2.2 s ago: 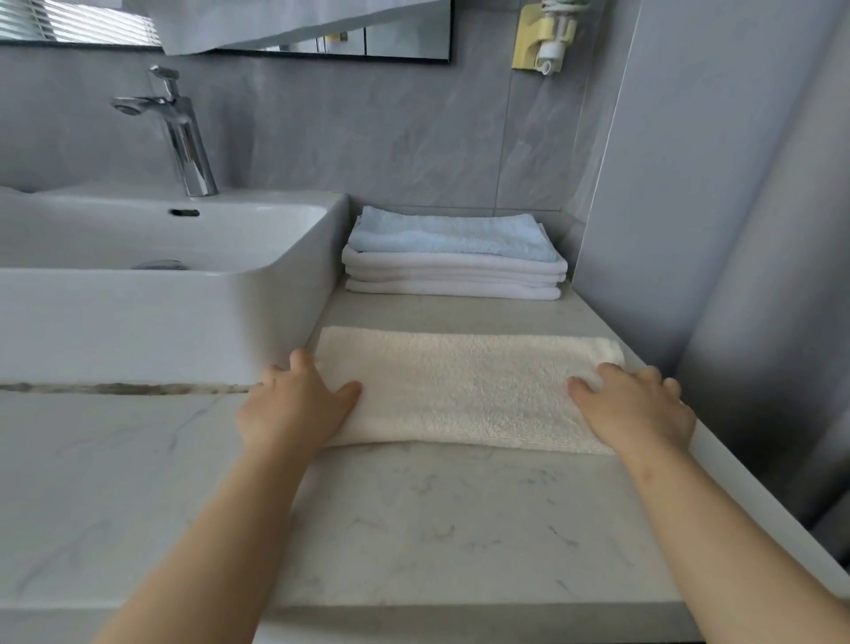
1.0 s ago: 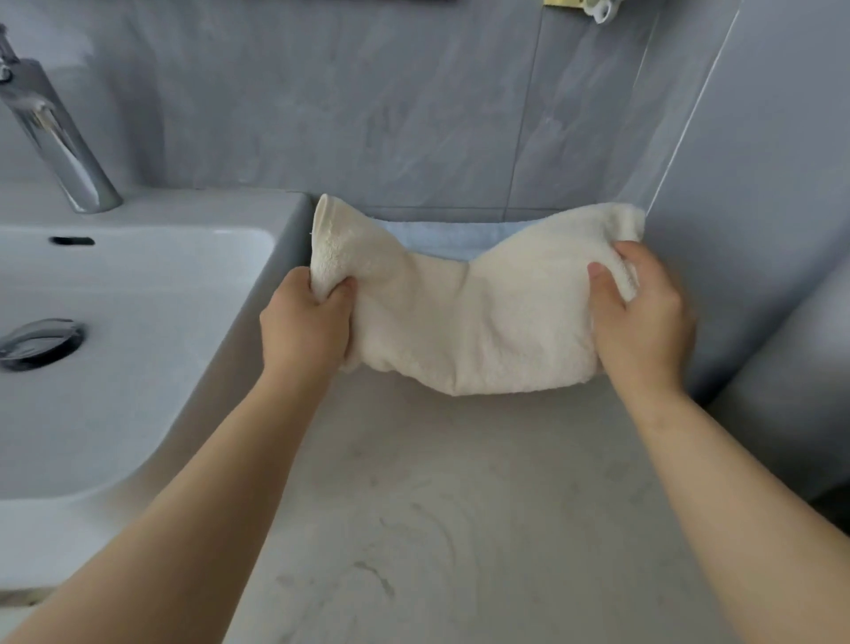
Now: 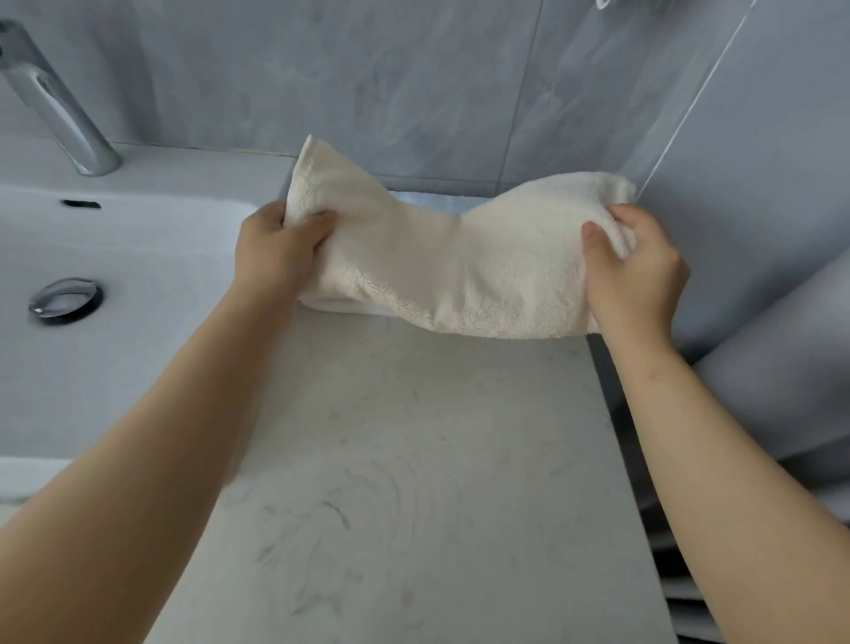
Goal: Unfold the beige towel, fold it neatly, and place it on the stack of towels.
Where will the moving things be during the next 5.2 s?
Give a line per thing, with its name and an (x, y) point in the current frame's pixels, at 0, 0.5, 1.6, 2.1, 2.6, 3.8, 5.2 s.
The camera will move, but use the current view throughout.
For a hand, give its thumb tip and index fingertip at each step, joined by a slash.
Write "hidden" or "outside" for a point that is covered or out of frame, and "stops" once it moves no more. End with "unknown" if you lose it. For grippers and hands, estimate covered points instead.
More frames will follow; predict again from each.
beige towel: (457, 270) (442, 212) (435, 235) stops
left hand: (331, 213)/(318, 227) (331, 175)/(312, 178) (409, 254)/(402, 220) (397, 225)/(386, 198) (390, 214)/(389, 183) (368, 279)/(360, 258) (324, 224)/(316, 219)
right hand: (592, 222)/(608, 204) (551, 184)/(560, 165) (473, 253)/(485, 229) (492, 227)/(508, 208) (486, 228)/(504, 199) (473, 314)/(487, 284) (548, 229)/(547, 231)

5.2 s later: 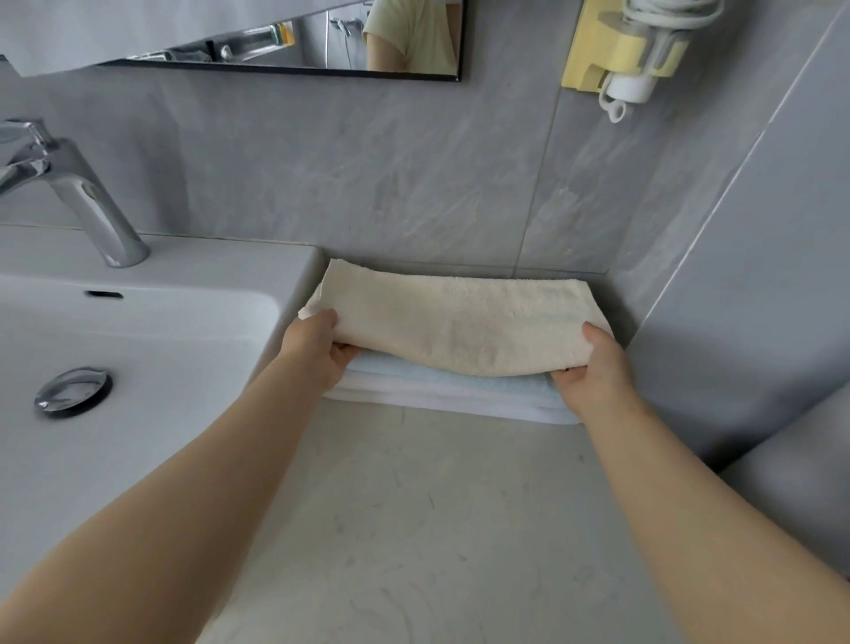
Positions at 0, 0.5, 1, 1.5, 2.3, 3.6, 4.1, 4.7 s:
beige towel: (457, 323) (456, 457) outside outside outside outside outside outside
left hand: (340, 315)/(332, 308) (286, 415)/(293, 386) outside/(277, 622) (258, 609)/(256, 602) outside outside outside outside
right hand: (571, 320)/(570, 319) (627, 417)/(608, 396) outside outside outside outside outside outside

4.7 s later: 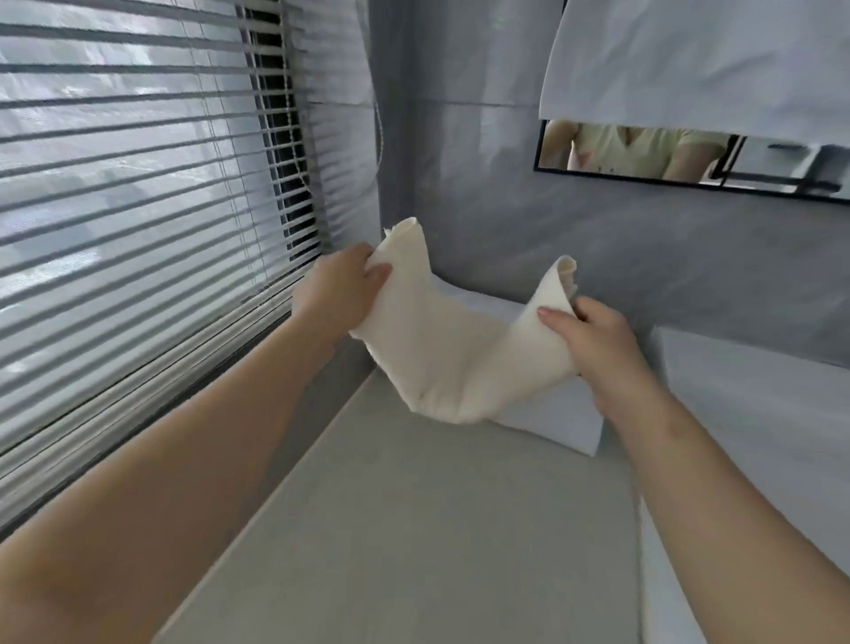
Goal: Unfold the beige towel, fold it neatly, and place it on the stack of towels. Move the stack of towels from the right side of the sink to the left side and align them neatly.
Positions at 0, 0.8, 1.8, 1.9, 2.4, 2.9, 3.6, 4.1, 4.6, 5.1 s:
beige towel: (460, 364) (509, 314) (511, 334) (518, 333) (505, 309) stops
left hand: (381, 260)/(370, 270) (408, 246)/(394, 254) (417, 282)/(416, 259) (436, 281)/(437, 258) (535, 317)/(544, 294) (751, 366)/(759, 337) outside outside outside outside
right hand: (539, 307)/(542, 319) (618, 289)/(613, 291) (619, 339)/(628, 335) (611, 331)/(619, 328) (614, 354)/(622, 321) outside outside outside outside outside

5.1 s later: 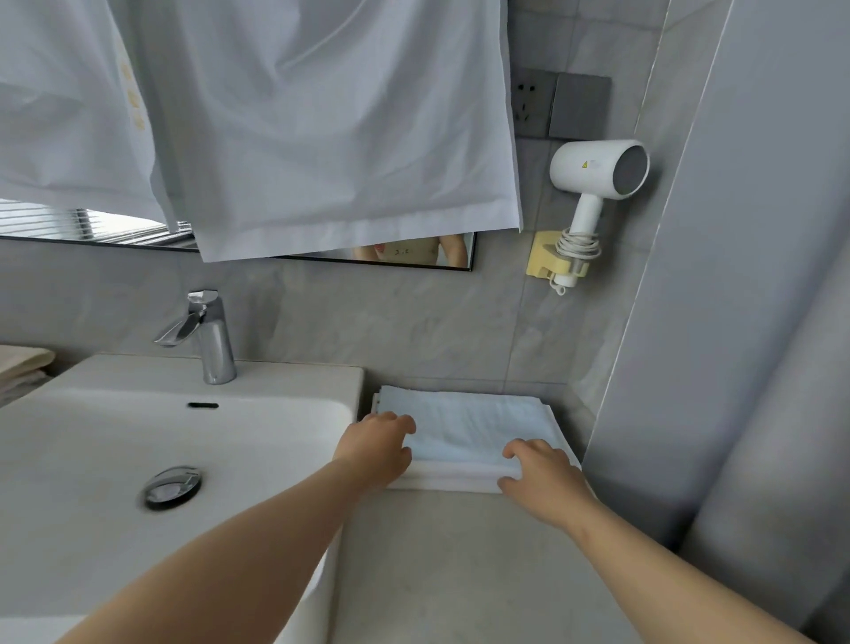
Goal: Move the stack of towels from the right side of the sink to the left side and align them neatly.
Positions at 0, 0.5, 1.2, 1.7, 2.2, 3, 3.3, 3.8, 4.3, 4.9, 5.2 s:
light blue towel: (467, 426) (467, 426) (467, 426) (466, 417) (472, 436) (448, 444) (371, 446) (41, 539) outside outside outside
left hand: (409, 436)/(415, 415) (427, 437)/(428, 405) (405, 444)/(415, 428) (394, 418)/(400, 416) (396, 398)/(399, 416) (382, 389)/(389, 375) (296, 386)/(303, 365) outside outside outside outside
right hand: (501, 469)/(499, 445) (505, 448)/(501, 417) (505, 450)/(490, 432) (519, 428)/(524, 438) (549, 408)/(545, 431) (509, 405)/(488, 380) (425, 382)/(404, 360) (128, 424)/(87, 400) outside outside outside

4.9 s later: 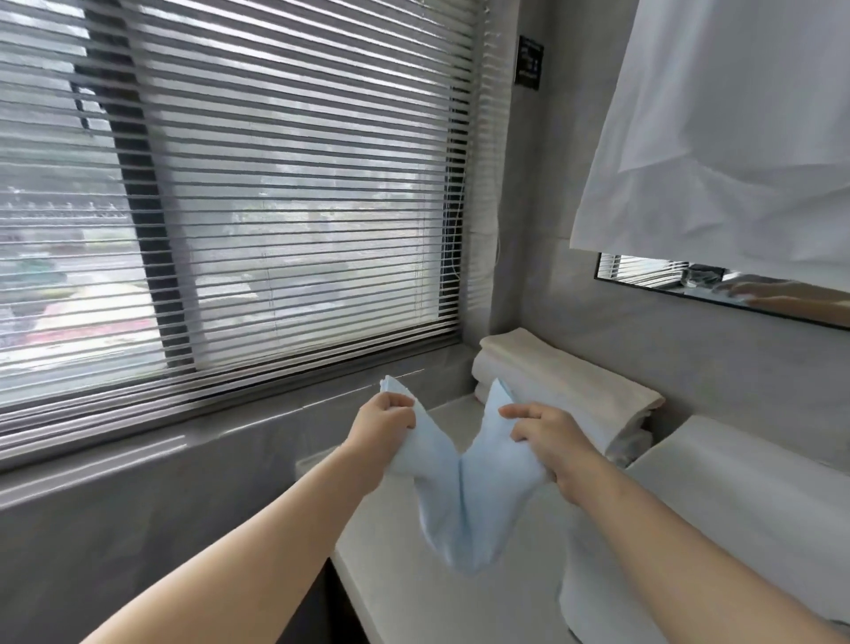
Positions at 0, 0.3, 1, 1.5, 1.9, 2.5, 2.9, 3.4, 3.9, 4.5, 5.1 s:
light blue towel: (464, 502) (492, 424) (494, 367) (496, 328) (519, 310) (556, 327) (561, 354) (557, 347) (535, 332) stops
left hand: (411, 417)/(417, 402) (446, 369)/(453, 357) (464, 337)/(469, 329) (484, 285)/(490, 282) (488, 278)/(501, 280) (515, 301)/(529, 300) (509, 327)/(524, 318) (518, 323)/(528, 313) (541, 322)/(555, 315) (707, 440)/(738, 427) unknown
right hand: (516, 432)/(497, 410) (540, 389)/(525, 371) (537, 348)/(529, 333) (551, 311)/(546, 296) (584, 307)/(581, 285) (623, 344)/(626, 327) (628, 386)/(630, 381) (622, 364)/(634, 358) (582, 346)/(599, 338) (740, 476)/(780, 462) unknown

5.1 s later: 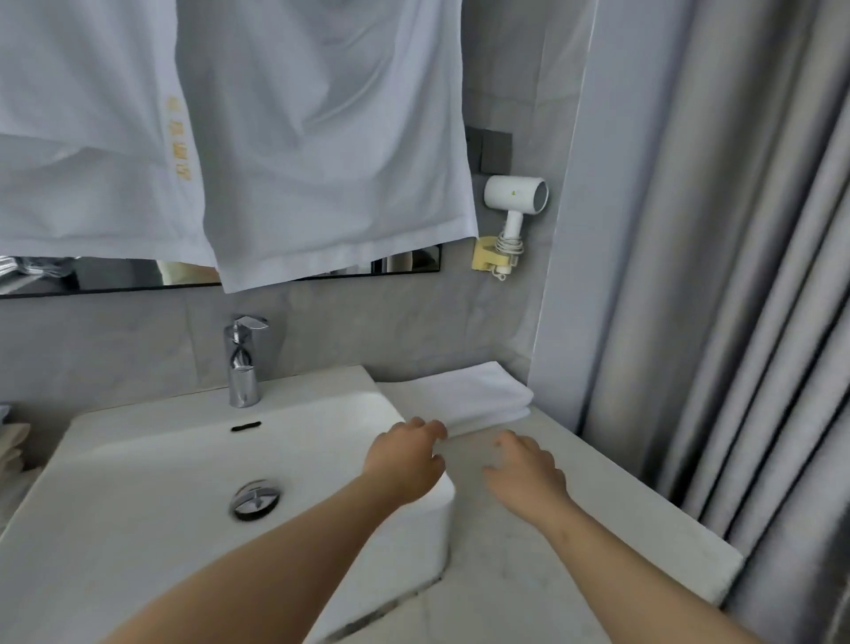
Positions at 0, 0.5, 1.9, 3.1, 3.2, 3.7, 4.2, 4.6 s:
white towel: (454, 396) (454, 396) (454, 396) (464, 389) (470, 393) (499, 420) stops
left hand: (439, 445)/(446, 422) (500, 432)/(503, 415) (453, 429)/(447, 430) (426, 409)/(415, 406) (429, 412)/(418, 409) (453, 444)/(430, 445) (453, 420)/(458, 422) (443, 395)/(444, 393)
right hand: (488, 462)/(489, 439) (547, 448)/(547, 427) (514, 415)/(509, 408) (508, 373)/(505, 373) (514, 372)/(511, 369) (553, 406)/(569, 395) (550, 392)/(551, 391) (533, 361)/(535, 360)

